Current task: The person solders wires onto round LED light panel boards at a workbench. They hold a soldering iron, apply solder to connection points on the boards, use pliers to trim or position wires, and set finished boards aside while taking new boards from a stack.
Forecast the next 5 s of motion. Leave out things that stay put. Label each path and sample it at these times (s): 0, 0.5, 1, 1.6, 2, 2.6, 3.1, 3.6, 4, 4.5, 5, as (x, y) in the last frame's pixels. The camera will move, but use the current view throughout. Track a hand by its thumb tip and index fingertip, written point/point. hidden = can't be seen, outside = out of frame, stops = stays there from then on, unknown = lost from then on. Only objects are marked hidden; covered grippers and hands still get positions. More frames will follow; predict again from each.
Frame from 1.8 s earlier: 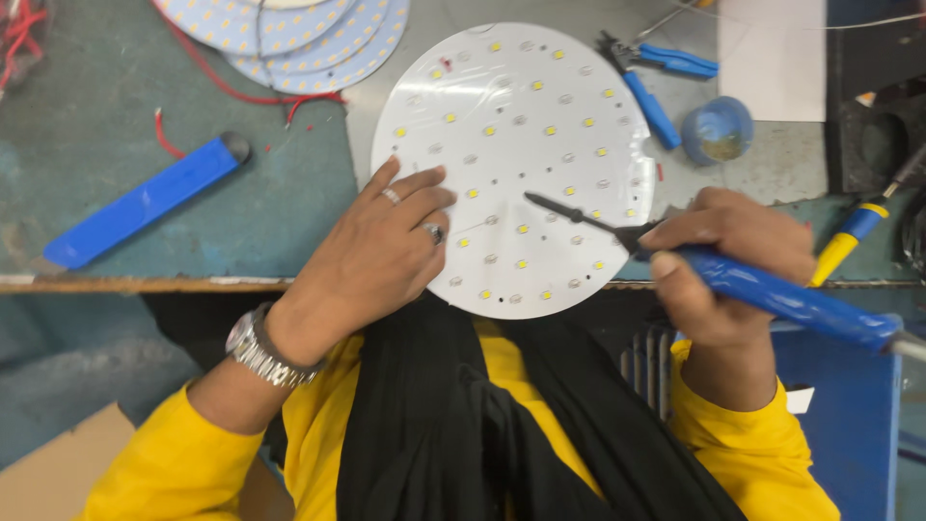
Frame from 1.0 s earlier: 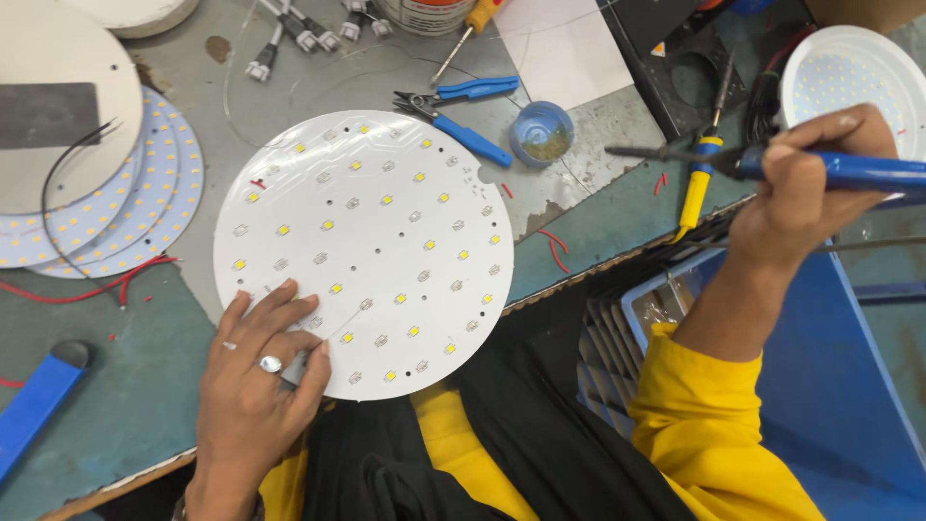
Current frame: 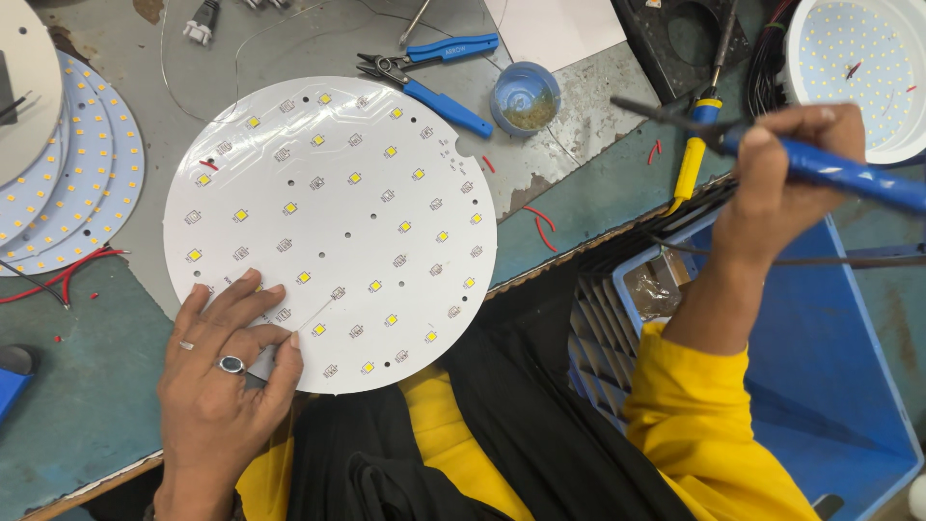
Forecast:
blue soldering iron: (781, 152) (761, 113) (751, 84) (757, 113) (710, 129) (639, 165) (503, 291) (467, 322) (486, 301) (673, 153) outside
left hand: (288, 340)/(280, 344) (287, 340)/(282, 343) (289, 338)/(284, 341) (290, 336)/(284, 338) (294, 336)/(288, 334) (296, 333)/(286, 338) (297, 324)/(284, 330) (298, 323)/(285, 330) (296, 323)/(284, 332) (294, 330)/(281, 336) (293, 337)/(284, 334)
right hand: (762, 140)/(778, 143) (740, 92)/(748, 96) (732, 69)/(741, 73) (751, 97)/(751, 104) (744, 104)/(717, 115) (669, 153)/(655, 148) (468, 297)/(484, 261) (423, 324)/(444, 295) (439, 306)/(462, 274) (639, 135)/(666, 118) outside

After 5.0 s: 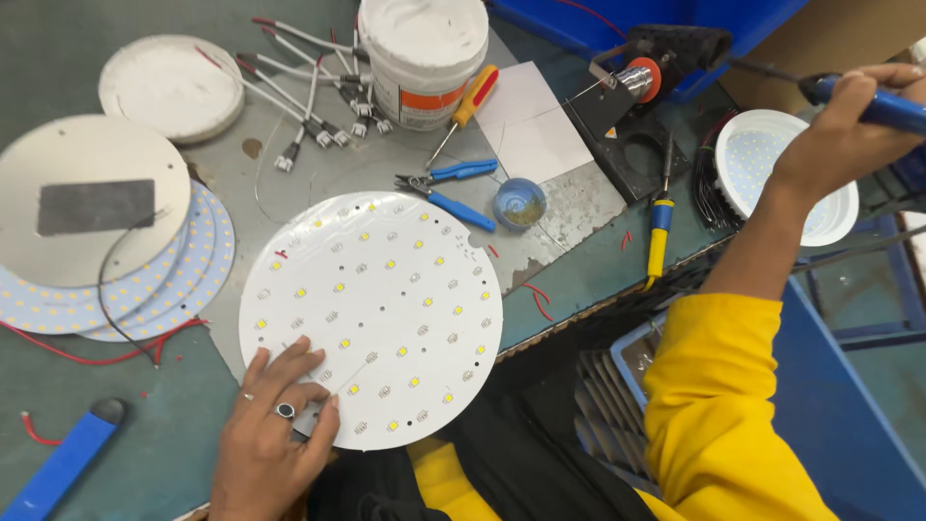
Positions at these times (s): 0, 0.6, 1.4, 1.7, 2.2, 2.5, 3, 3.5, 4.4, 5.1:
blue soldering iron: (839, 94) (764, 86) hidden hidden hidden hidden hidden hidden hidden hidden
blue-handled cutting pliers: (449, 190) (449, 190) (449, 190) (452, 181) (472, 154) (414, 327) (397, 329) (395, 327) (366, 196) (374, 197)
small blue flux cup: (518, 204) (518, 204) (518, 204) (518, 204) (518, 204) (518, 204) (518, 204) (518, 204) hidden (465, 291)
short thin silver wire: (352, 378) (351, 373) (351, 380) (353, 376) (356, 370) (359, 366) (354, 369) (354, 369) (301, 397) (439, 341)
left hand: (328, 401)/(321, 398) (327, 397)/(320, 395) (328, 406)/(318, 404) (338, 380)/(331, 376) (344, 389)/(338, 386) (339, 389)/(329, 390) (337, 389)/(329, 390) (337, 389)/(328, 391) (283, 434)/(271, 435) (438, 365)/(427, 376)
right hand: (865, 73)/(866, 80) (768, 74)/(758, 79) (464, 362)/(452, 339) (470, 217)/(429, 153) (488, 187)/(448, 137) (444, 342)/(393, 321) (431, 342)/(377, 325) (436, 310)/(381, 312) (422, 215)/(400, 163) (458, 317)/(487, 256)

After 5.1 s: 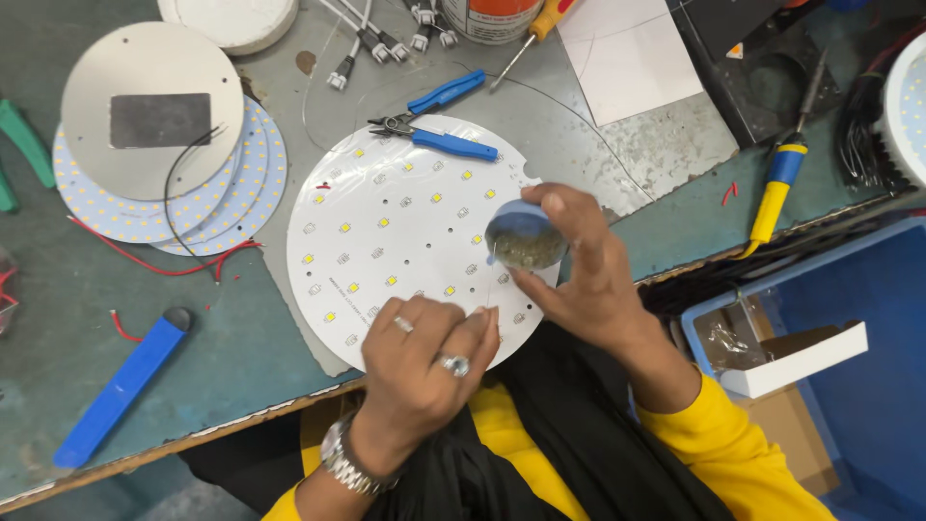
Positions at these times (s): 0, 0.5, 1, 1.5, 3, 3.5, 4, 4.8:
small blue flux cup: (524, 237) (503, 247) (527, 226) (502, 256) (578, 158) stops
short thin silver wire: (489, 289) (496, 290) hidden hidden (249, 334) hidden hidden hidden
left hand: (486, 315)/(473, 325) (496, 314)/(479, 324) (471, 328)/(458, 328) (435, 330)/(421, 327) (236, 374)/(220, 372) (262, 358)/(250, 354) (322, 367)/(307, 366) (348, 368)/(334, 378)
right hand: (514, 264)/(555, 197) (499, 274)/(536, 217) (522, 254)/(559, 178) (506, 287)/(551, 174) unknown

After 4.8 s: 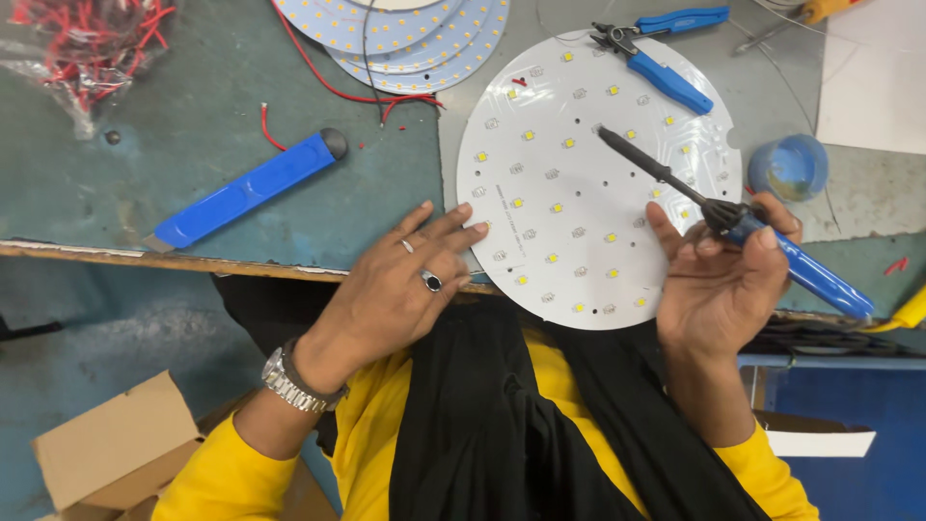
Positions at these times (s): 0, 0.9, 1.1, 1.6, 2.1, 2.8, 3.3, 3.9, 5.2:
blue soldering iron: (738, 226) (855, 263) (884, 287) outside outside outside (840, 288) (765, 276) (706, 293)
short thin silver wire: hidden (472, 262) (485, 260) (516, 255) (508, 252) (518, 243) (515, 244) stops
left hand: (461, 275)/(447, 278) (445, 273)/(435, 268) (453, 276)/(440, 274) (481, 267)/(472, 269) (471, 264)/(467, 265) (486, 256)/(479, 255) (487, 259)/(478, 257) (476, 252)/(466, 247) (483, 257)/(472, 257)
right hand: (768, 237)/(757, 213) (893, 285)/(850, 265) outside/(898, 282) outside outside outside (882, 289)/(900, 277) (768, 266)/(801, 249) (662, 274)/(684, 261)

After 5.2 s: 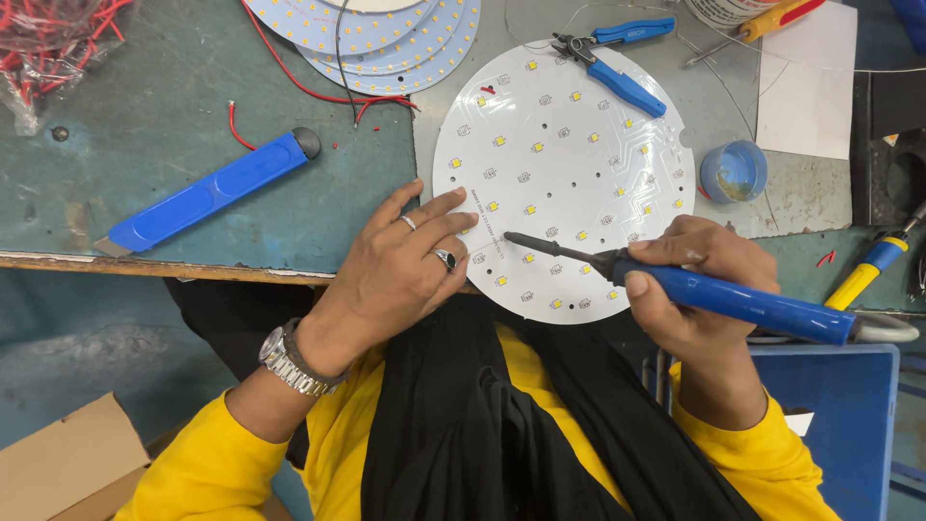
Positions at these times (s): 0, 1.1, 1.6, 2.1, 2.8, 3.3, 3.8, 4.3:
blue soldering iron: (673, 284) (656, 244) (635, 214) (605, 231) (888, 313) outside (925, 243) outside
short thin silver wire: (486, 245) hidden (434, 229) (411, 236) (382, 245) (375, 255) (408, 257) (449, 253)
left hand: (463, 256)/(452, 257) (450, 252)/(442, 250) (444, 231)/(434, 225) (430, 228)/(418, 221) (371, 253)/(358, 245) (354, 262)/(342, 260) (386, 266)/(378, 267) (425, 261)/(421, 259)
right hand: (633, 267)/(652, 255) (631, 235)/(640, 218) (657, 221)/(641, 192) (643, 230)/(609, 208) (890, 294)/(888, 294) (919, 236)/(914, 243) (921, 225)/(921, 231) outside

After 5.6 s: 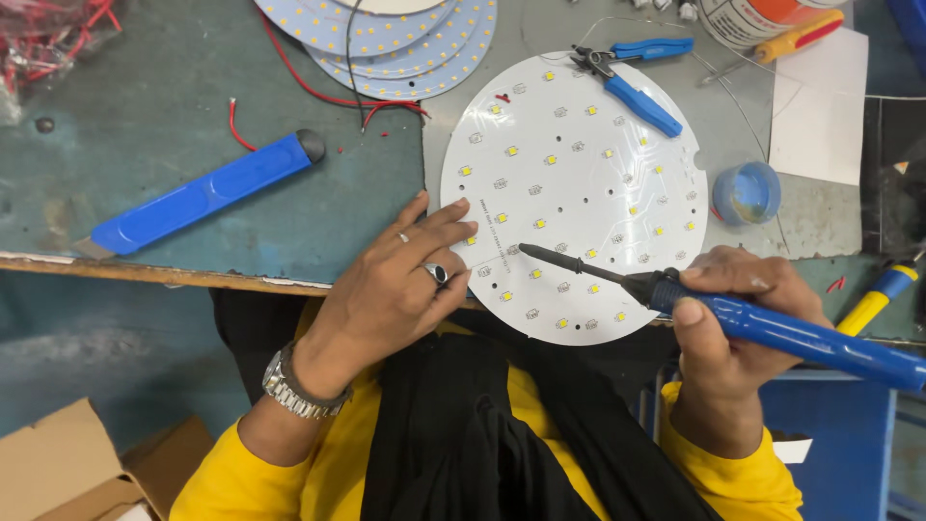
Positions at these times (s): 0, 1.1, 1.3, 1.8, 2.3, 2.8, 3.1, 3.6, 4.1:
blue soldering iron: (716, 308) (699, 316) (707, 314) (711, 315) (710, 309) (711, 316) (716, 314) (691, 337) (723, 322)
right hand: (685, 297)/(705, 283) (665, 296)/(689, 276) (672, 294)/(698, 276) (673, 298)/(702, 276) (664, 294)/(686, 278) (672, 299)/(694, 279) (677, 296)/(701, 276) (661, 315)/(681, 294) (699, 305)/(720, 288)

